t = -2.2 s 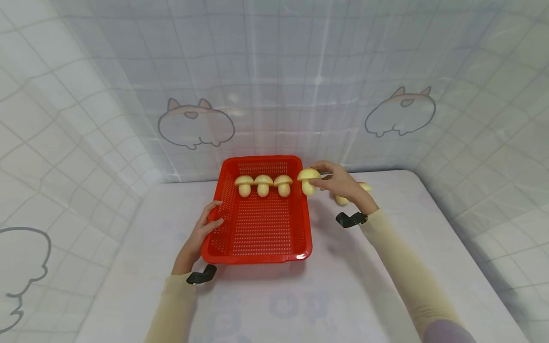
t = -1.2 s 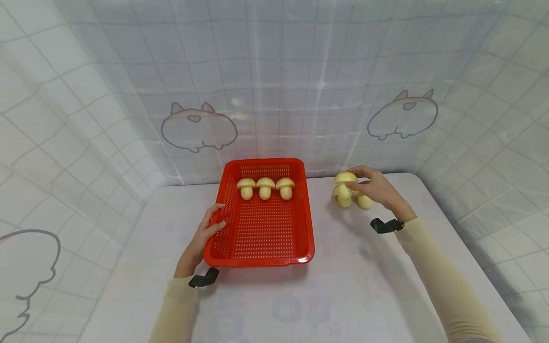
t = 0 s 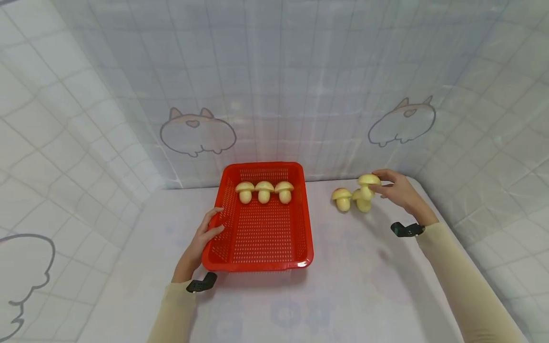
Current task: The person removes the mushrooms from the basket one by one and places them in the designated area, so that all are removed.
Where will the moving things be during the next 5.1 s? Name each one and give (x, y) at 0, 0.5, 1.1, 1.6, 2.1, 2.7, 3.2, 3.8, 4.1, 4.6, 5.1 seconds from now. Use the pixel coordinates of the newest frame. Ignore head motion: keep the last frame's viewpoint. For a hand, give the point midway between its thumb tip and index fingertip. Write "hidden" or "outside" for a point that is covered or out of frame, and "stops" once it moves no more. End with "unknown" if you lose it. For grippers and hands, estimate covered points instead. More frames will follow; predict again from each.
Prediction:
pale yellow toy mushroom: (369, 185) (374, 183) (384, 183) (388, 189) (387, 194) stops
right hand: (364, 179) (370, 179) (380, 178) (385, 185) (384, 190) (382, 192) stops

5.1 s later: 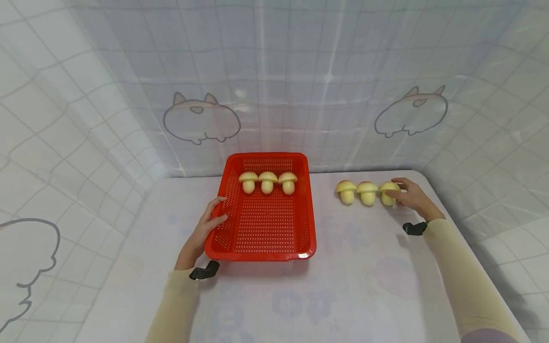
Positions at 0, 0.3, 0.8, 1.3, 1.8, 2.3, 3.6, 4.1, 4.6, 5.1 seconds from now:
right hand: (384, 186) (385, 186) (384, 185) (387, 186) (392, 188) (392, 200) (323, 190) (294, 176) (258, 169) (245, 172)

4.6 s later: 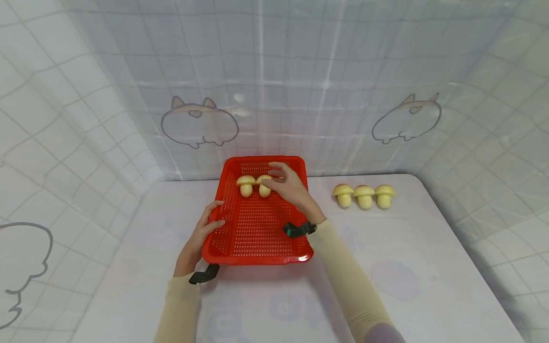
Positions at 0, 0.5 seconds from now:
right hand: (256, 173) (243, 176)

